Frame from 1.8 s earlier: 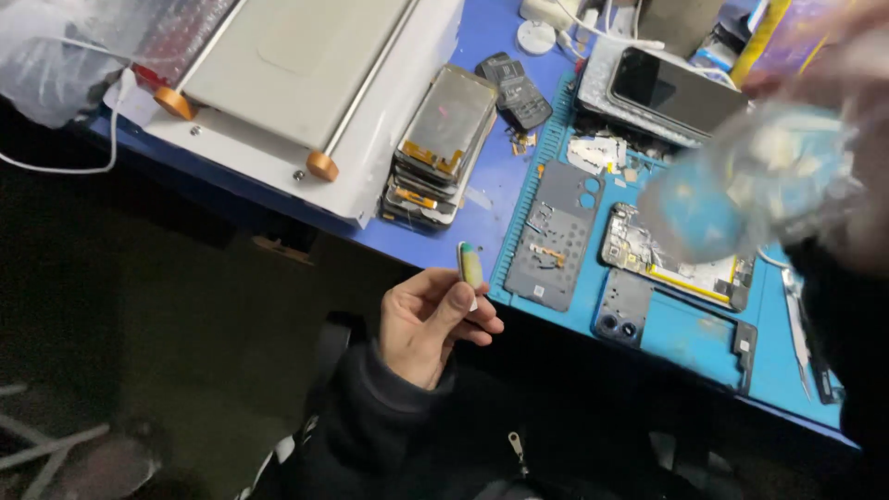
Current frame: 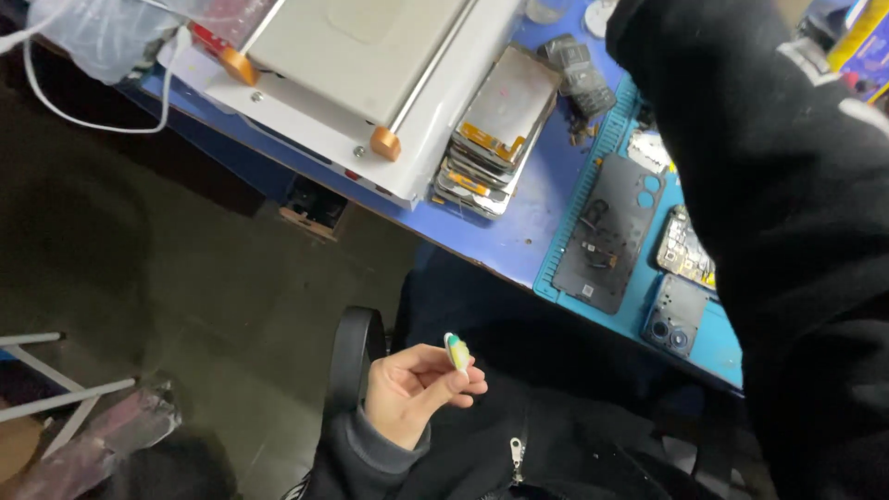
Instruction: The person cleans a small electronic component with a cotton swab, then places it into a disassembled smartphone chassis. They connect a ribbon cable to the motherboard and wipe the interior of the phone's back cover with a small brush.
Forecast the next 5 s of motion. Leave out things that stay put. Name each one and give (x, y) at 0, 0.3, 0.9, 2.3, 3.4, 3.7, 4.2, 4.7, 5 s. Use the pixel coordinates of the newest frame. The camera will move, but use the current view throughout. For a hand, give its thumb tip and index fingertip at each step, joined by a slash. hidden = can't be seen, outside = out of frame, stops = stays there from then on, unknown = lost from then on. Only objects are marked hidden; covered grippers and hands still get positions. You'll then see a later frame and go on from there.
small white toothbrush head with green-yellow bristles: (457, 353) (460, 351) (755, 442) (854, 409) (756, 392) (823, 365) (751, 389) (821, 369) (815, 397)
blue-black phone mid-frame with camera lenses: (706, 331) (706, 331) (706, 331) (755, 272) (739, 270) (720, 260) (727, 268) (739, 272) (736, 293)
left hand: (462, 375)/(468, 362) (470, 377)/(473, 361) (676, 445)/(698, 424) (791, 278)/(852, 267) (759, 254)/(827, 265) (743, 243)/(810, 250) (742, 251)/(822, 258) (779, 253)/(836, 261) (788, 231)/(834, 291)

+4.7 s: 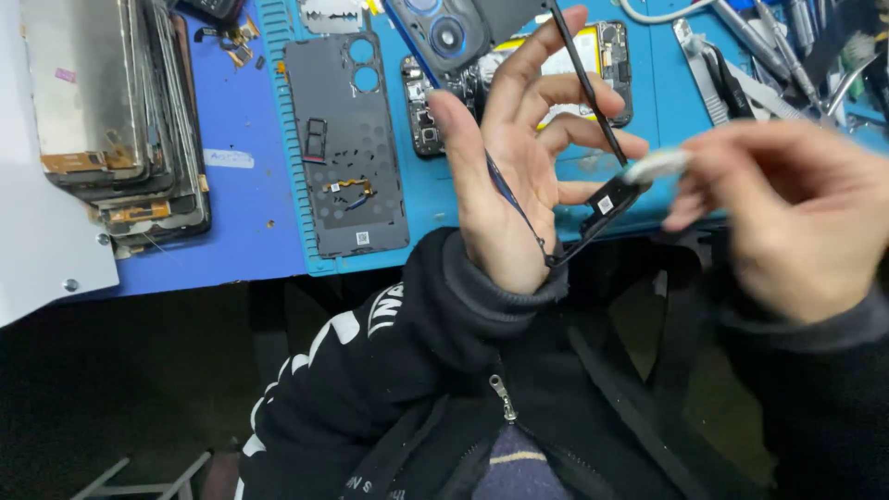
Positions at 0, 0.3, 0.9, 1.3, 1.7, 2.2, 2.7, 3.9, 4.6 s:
small white toothbrush head with green-yellow bristles: (656, 167) (668, 202) (597, 285) (612, 250) (616, 217) (658, 106) (616, 204) (608, 189) hidden
blue-black phone mid-frame with camera lenses: (517, 108) (545, 125) (586, 164) (555, 211) (539, 213) (529, 216) (532, 243) (519, 246) (541, 255)
left hand: (425, 117)/(566, 38) (456, 59)/(607, 67) (528, 95)/(616, 180) (511, 140)/(602, 156) (492, 144)/(582, 142) (480, 141)/(568, 144) (486, 171)/(565, 198) (468, 174)/(546, 203) (481, 176)/(580, 202)
right hand: (689, 163)/(684, 157) (724, 181)/(716, 163) (653, 200)/(636, 199) (669, 167)/(652, 166) (673, 129)/(657, 126) (672, 134)/(656, 130) (677, 126)/(661, 120) (649, 138)/(632, 140) (681, 146)/(666, 148)

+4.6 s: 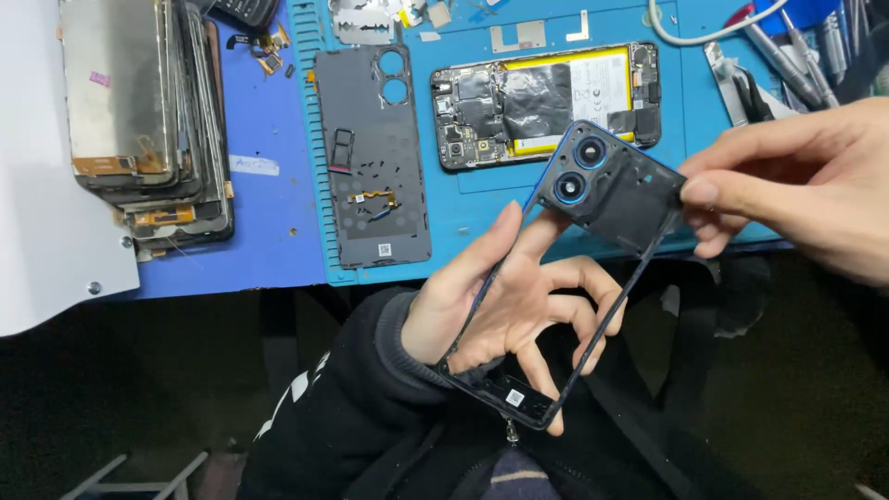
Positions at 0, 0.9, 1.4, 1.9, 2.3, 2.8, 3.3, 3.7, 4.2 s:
small white toothbrush head with green-yellow bristles: hidden (637, 256) (597, 226) (557, 282) (589, 243) (567, 286) (628, 200) (619, 217) (679, 184)
blue-black phone mid-frame with camera lenses: (560, 275) (455, 140) (454, 150) (460, 152) (455, 150) (463, 155) (466, 156) (460, 160) (491, 164)
left hand: (508, 197)/(602, 225) (382, 160)/(516, 74) (379, 167)/(522, 118) (386, 176)/(532, 123) (379, 191)/(529, 123) (376, 189)/(534, 124) (388, 190)/(535, 125) (381, 196)/(529, 126) (391, 175)/(553, 127)
right hand: (700, 174)/(684, 175) (666, 254)/(652, 241) (630, 213)/(615, 205) (619, 219)/(603, 215) (629, 219)/(612, 218) (632, 220)/(619, 218) (641, 219)/(624, 215) (637, 225)/(618, 218) (734, 173)/(710, 167)

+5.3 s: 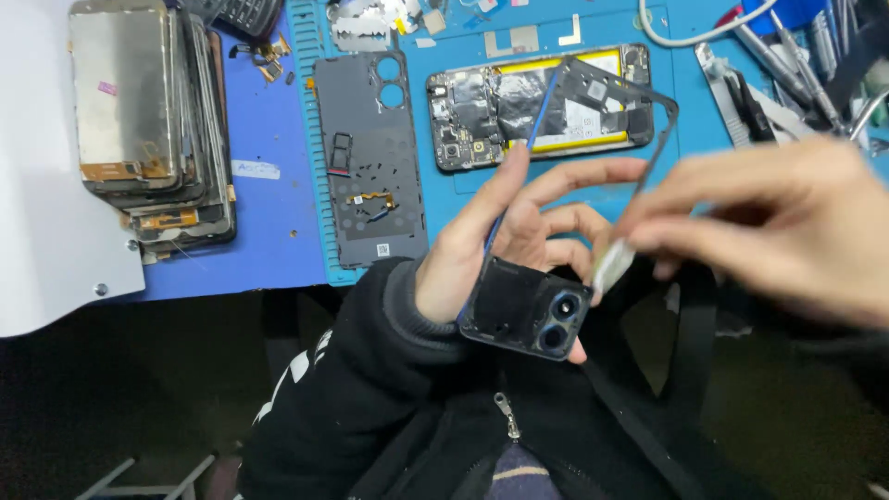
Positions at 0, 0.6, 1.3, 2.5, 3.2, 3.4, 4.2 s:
small white toothbrush head with green-yellow bristles: (611, 264) (639, 167) (614, 238) (749, 82) (707, 132) (702, 149) (688, 197)
blue-black phone mid-frame with camera lenses: (568, 208) (541, 228) (546, 238) (534, 233) (574, 297) (599, 238) (542, 183)
left hand: (511, 138)/(631, 181) (491, 154)/(611, 193) (495, 160)/(613, 206) (470, 158)/(595, 200) (499, 206)/(591, 195) (361, 302)/(479, 161) (472, 331)/(475, 287)
right hand: (658, 188)/(639, 185) (680, 134)/(657, 131) (676, 143)/(656, 139) (801, 81)/(787, 65) (751, 191)/(697, 166) (761, 157)/(709, 142) (676, 262)/(698, 243)

